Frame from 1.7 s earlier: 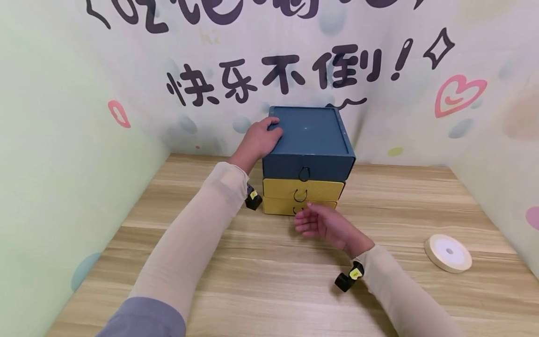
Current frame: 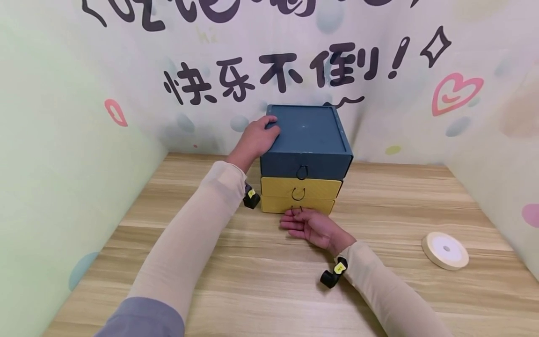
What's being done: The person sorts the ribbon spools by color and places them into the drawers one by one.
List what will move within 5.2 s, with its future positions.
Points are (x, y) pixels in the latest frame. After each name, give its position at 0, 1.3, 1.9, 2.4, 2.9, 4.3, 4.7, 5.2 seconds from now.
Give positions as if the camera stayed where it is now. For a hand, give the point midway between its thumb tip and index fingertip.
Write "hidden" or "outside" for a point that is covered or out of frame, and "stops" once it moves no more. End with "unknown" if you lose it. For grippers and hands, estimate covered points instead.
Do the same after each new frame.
yellow bottom drawer with black loop handle: (297, 205) (298, 211) (298, 224) (299, 230) (299, 235) stops
right hand: (289, 214) (288, 225) (288, 247) (287, 260) (287, 271) (289, 295) (300, 297) (346, 255)

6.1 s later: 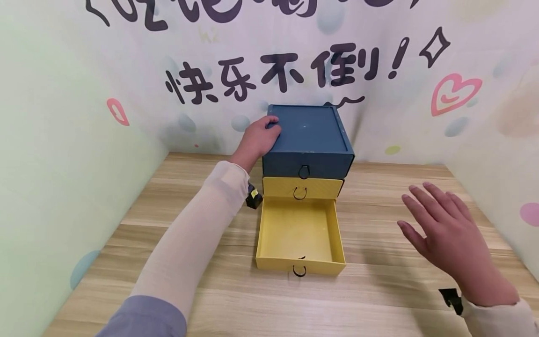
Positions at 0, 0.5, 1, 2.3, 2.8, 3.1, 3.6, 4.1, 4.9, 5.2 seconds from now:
cream ribbon spool: (445, 249) (445, 249) (445, 249) (443, 247) (436, 238) (423, 230) (399, 223) (373, 221) (329, 220) (321, 220)
right hand: (402, 210) (421, 219) (432, 236) (428, 244) (419, 239) (405, 230) (381, 223) (356, 222) (317, 225) (310, 224)

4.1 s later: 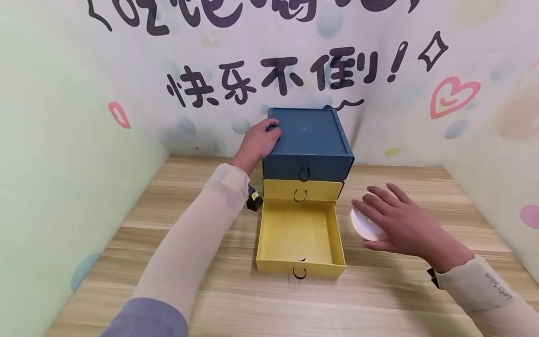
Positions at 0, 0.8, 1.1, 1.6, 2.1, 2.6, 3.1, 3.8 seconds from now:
cream ribbon spool: (372, 223) (329, 223) (321, 222) (316, 225) (310, 226) (305, 230) (304, 231) (312, 232)
right hand: (356, 224) (317, 227) (310, 226) (306, 230) (300, 230) (295, 234) stops

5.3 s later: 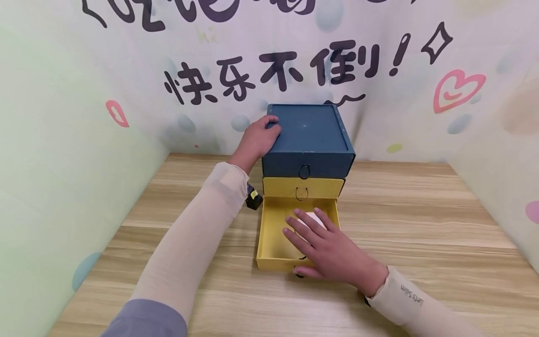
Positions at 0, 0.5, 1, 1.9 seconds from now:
yellow bottom drawer with black loop handle: (301, 236) (301, 230) (300, 222) (301, 213)
right hand: (289, 249) (291, 231) (290, 216) (290, 200)

